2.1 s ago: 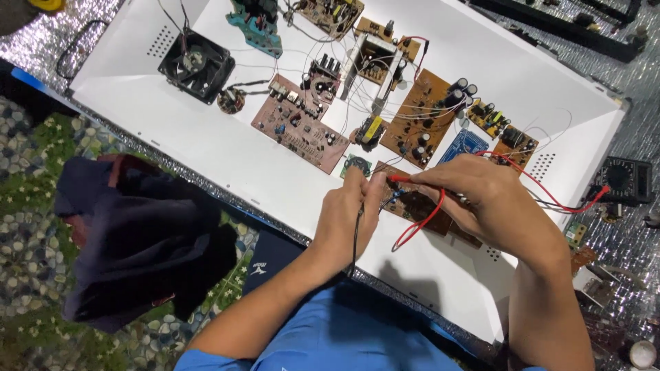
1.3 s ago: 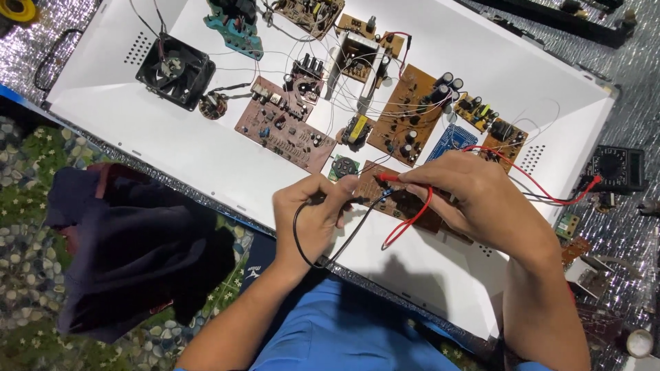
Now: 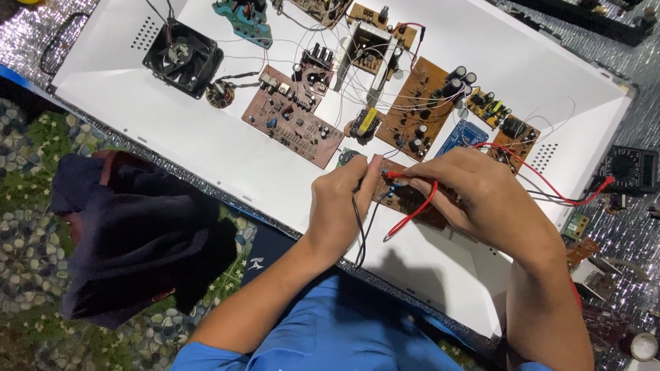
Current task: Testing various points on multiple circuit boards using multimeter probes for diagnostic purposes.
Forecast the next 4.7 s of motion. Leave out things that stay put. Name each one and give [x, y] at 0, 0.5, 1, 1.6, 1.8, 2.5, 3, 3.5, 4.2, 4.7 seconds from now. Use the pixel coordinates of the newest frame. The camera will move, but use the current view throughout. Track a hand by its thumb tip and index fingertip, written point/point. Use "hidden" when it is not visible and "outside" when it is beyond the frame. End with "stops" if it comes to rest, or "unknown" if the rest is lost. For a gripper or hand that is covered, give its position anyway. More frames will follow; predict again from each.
black multimeter probe: [359, 183] [358, 186] [356, 187] [356, 186] [357, 187] [357, 188] [357, 195] stops
left hand: [378, 163]/[357, 192] [378, 164]/[356, 194] [376, 163]/[357, 191] [376, 164]/[357, 192] [377, 165]/[357, 192] [376, 166]/[357, 193] [378, 173]/[360, 200] [378, 176]/[359, 202] [380, 179]/[358, 206] [384, 176]/[361, 206]

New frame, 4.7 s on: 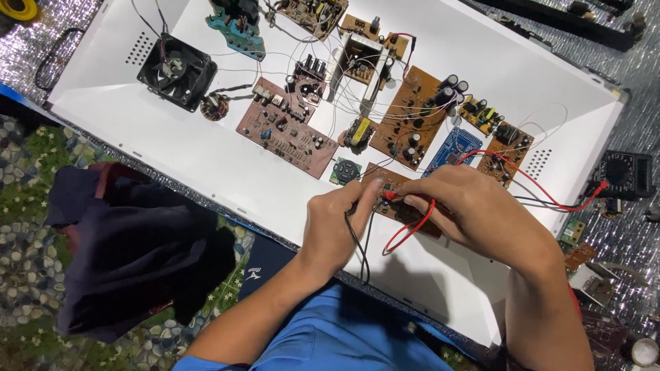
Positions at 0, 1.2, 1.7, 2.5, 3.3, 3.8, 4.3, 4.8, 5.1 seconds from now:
red multimeter probe: [394, 196] [393, 195] [392, 194] [394, 189] [396, 187] [398, 190] [400, 189] [405, 181] [404, 181]
black multimeter probe: [353, 208] [345, 200] [345, 199] [351, 198] [359, 199] [358, 201] [357, 200] [369, 194] [363, 181]
left hand: [376, 186]/[355, 217] [365, 176]/[358, 210] [365, 177]/[359, 211] [373, 175]/[365, 209] [380, 177]/[369, 208] [378, 178]/[374, 207] [378, 176]/[372, 209] [392, 168]/[375, 197] [384, 158]/[370, 190]
right hand: [413, 205]/[398, 192] [415, 205]/[396, 190] [411, 204]/[396, 189] [413, 199]/[399, 185] [414, 200]/[401, 184] [420, 202]/[404, 189] [423, 203]/[408, 189] [426, 194]/[414, 181] [424, 196]/[411, 181]

